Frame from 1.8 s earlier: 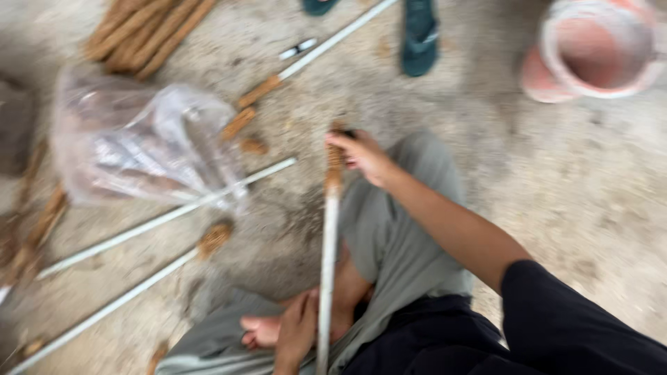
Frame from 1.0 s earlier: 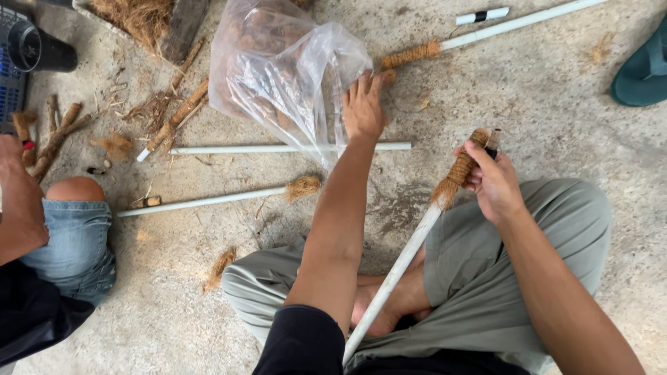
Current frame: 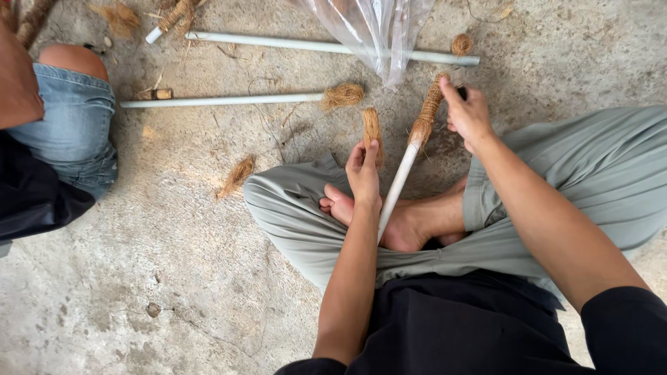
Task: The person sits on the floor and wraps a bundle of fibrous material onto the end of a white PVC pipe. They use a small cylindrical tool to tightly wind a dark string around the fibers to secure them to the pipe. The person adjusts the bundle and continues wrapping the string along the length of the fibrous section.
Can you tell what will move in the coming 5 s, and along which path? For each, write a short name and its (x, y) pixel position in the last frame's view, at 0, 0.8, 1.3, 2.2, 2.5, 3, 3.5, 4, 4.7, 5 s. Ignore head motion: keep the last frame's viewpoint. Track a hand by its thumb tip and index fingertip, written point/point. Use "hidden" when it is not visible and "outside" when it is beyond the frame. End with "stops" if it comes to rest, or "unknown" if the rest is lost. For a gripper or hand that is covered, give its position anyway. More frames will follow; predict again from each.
white PVC pipe with fiber-wrapped end: (396, 191) (411, 160) stops
bundle of brown coconut fiber: (372, 135) (337, 128) (414, 110) (424, 133) (420, 133) (426, 140) (426, 151) (430, 172) (425, 172) (440, 166)
small black thread spool: (462, 93) (471, 109) (477, 121) stops
left hand: (371, 144)/(374, 146) (333, 137)/(342, 145) (412, 137)/(402, 125) (410, 124)/(411, 117) (415, 130)/(405, 125) (417, 138)/(410, 133) (423, 144)/(417, 120) (420, 144)/(416, 136) (411, 144)/(420, 142) (423, 159)/(419, 145)
right hand: (441, 84)/(444, 102) (452, 100)/(469, 86) (424, 134)/(426, 124) (434, 138)/(435, 134) (427, 146)/(428, 141) (426, 140)/(432, 133) (434, 146)/(436, 141) (431, 148)/(432, 138) (442, 141)/(429, 142) (451, 133)/(441, 134)

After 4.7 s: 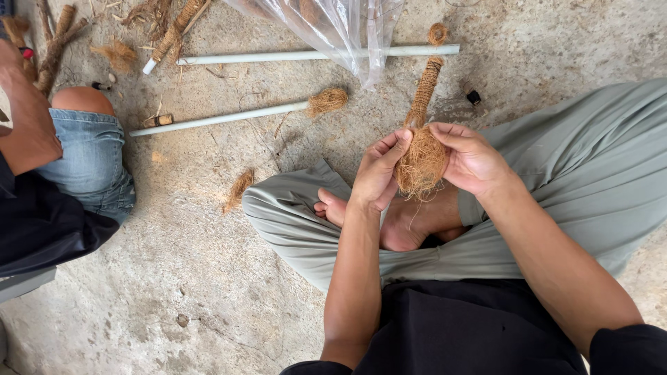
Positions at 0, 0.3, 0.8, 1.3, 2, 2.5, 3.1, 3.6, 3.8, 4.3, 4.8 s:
bundle of brown coconut fiber: (421, 164) (434, 155) (430, 157) (426, 143) (430, 146) (416, 130) (432, 151) (433, 156) (432, 157) (437, 160) (439, 137)
left hand: (405, 136)/(416, 131) (419, 149)/(414, 135) (412, 150)/(415, 140) (415, 146)/(407, 133) (418, 131)/(418, 122) (404, 128)/(400, 122) (409, 128)/(424, 123) (430, 155)/(429, 143) (427, 159)/(429, 145) (421, 154)/(419, 143) (434, 151)/(431, 139)
right hand: (439, 127)/(426, 130) (446, 118)/(436, 120) (434, 124)/(432, 116) (430, 133)/(433, 127) (445, 127)/(442, 128) (450, 115)/(461, 105) (457, 134)/(446, 131) (454, 141)/(440, 139) (445, 148)/(438, 146) (431, 155)/(430, 147) (447, 128)/(451, 118)

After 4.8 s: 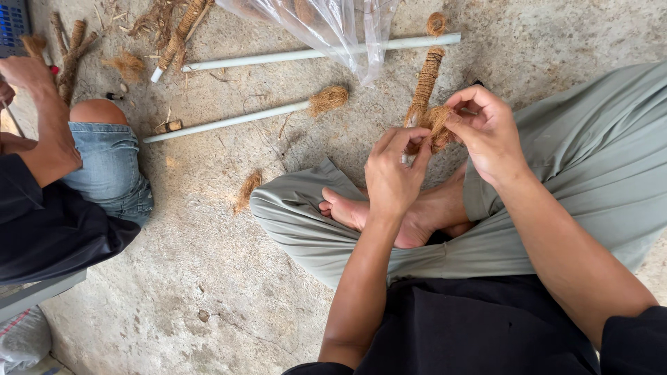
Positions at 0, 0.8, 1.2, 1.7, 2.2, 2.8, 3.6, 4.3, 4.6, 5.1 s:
bundle of brown coconut fiber: (436, 127) (438, 128) (438, 138) (448, 157) (451, 150) (448, 131) (456, 141) (448, 141) (442, 139) (400, 163)
left hand: (429, 142)/(426, 129) (452, 153)/(450, 139) (423, 141)/(421, 132) (432, 144)/(434, 141) (443, 136)/(434, 145) (424, 129)/(421, 130) (416, 155)/(411, 149) (408, 158)/(405, 155) (405, 158)/(402, 157) (386, 160)/(379, 149)
right hand: (444, 116)/(447, 106) (458, 112)/(448, 101) (447, 122)/(441, 112) (449, 128)/(442, 124) (455, 115)/(455, 115) (454, 120)/(448, 127) (493, 106)/(488, 128) (485, 102)/(484, 123) (482, 102)/(481, 120) (415, 164)/(418, 156)

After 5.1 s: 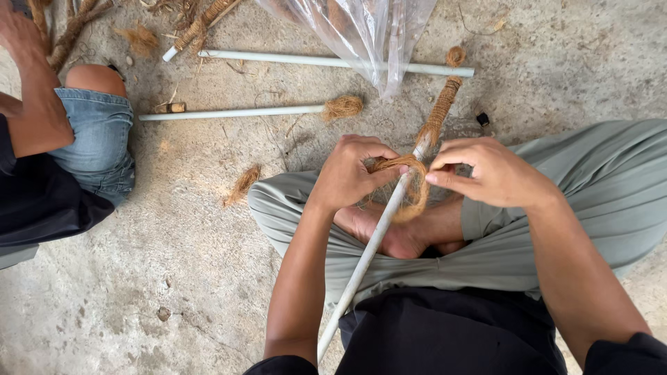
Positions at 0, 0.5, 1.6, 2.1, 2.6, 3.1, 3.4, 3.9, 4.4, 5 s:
bundle of brown coconut fiber: (415, 177) (428, 145) (418, 148) (411, 153) (404, 161) (362, 157) (327, 158) (313, 157) (334, 137) (410, 132)
left hand: (403, 171)/(397, 161) (396, 143)/(343, 116) (417, 152)/(419, 157) (409, 159)/(410, 158) (406, 158)/(406, 154) (356, 150)/(363, 151) (324, 152)/(331, 152) (299, 139)/(307, 151) (346, 144)/(351, 143) (416, 161)/(414, 159)
right hand: (429, 180)/(431, 174) (443, 151)/(445, 160) (435, 153)/(438, 155) (429, 158)/(426, 151) (417, 173)/(417, 174) (388, 172)/(393, 194) (360, 175)/(369, 194) (345, 179)/(354, 188) (433, 126)/(414, 130) (410, 134)/(406, 138)

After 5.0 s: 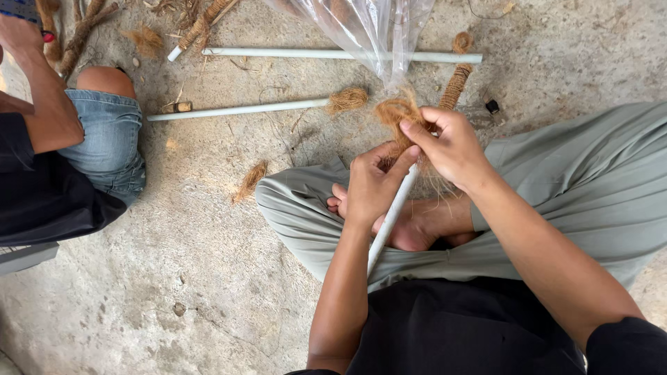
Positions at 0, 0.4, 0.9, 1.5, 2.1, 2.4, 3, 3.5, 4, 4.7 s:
bundle of brown coconut fiber: (403, 123) (421, 119) (474, 92) (427, 118) (431, 115) (418, 122) (430, 130) (424, 149) (434, 156) (425, 150)
left hand: (410, 152)/(408, 151) (390, 147)/(398, 145) (379, 147)/(394, 147) (383, 139)/(383, 131) (399, 138)/(400, 140) (406, 137)/(406, 150) (417, 136)/(408, 129) (404, 123)/(418, 127) (404, 136)/(419, 113) (404, 131)/(419, 129)
right hand: (403, 126)/(399, 129) (425, 111)/(417, 104) (495, 68)/(486, 71) (429, 115)/(425, 111) (435, 112)/(436, 122) (422, 128)/(419, 136) (426, 128)/(421, 121) (416, 156)/(410, 139) (421, 153)/(414, 143) (424, 146)/(417, 139)

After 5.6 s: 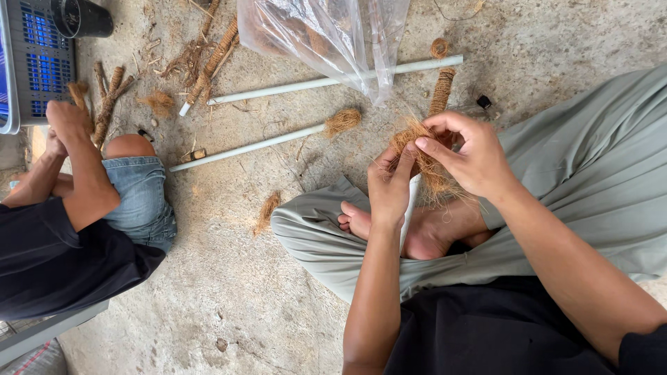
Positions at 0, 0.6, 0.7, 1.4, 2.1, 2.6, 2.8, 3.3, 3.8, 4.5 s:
bundle of brown coconut fiber: (423, 156) (414, 153) (416, 152) (420, 168) (439, 168) (431, 139) (428, 141) (424, 186) (441, 189) (427, 149)
left hand: (411, 147)/(418, 141) (406, 144)/(410, 137) (406, 144)/(409, 135) (405, 144)/(413, 116) (404, 149)/(415, 134) (391, 159)/(408, 148) (418, 167)/(425, 157) (416, 176)/(446, 140) (411, 174)/(433, 145) (412, 162)/(408, 146)
right hand: (419, 143)/(425, 128) (426, 146)/(426, 143) (422, 149)/(424, 141) (414, 164)/(405, 155) (422, 166)/(416, 158) (422, 167)/(404, 130) (419, 140)/(401, 141) (411, 187)/(408, 203) (424, 187)/(420, 203) (426, 144)/(410, 145)

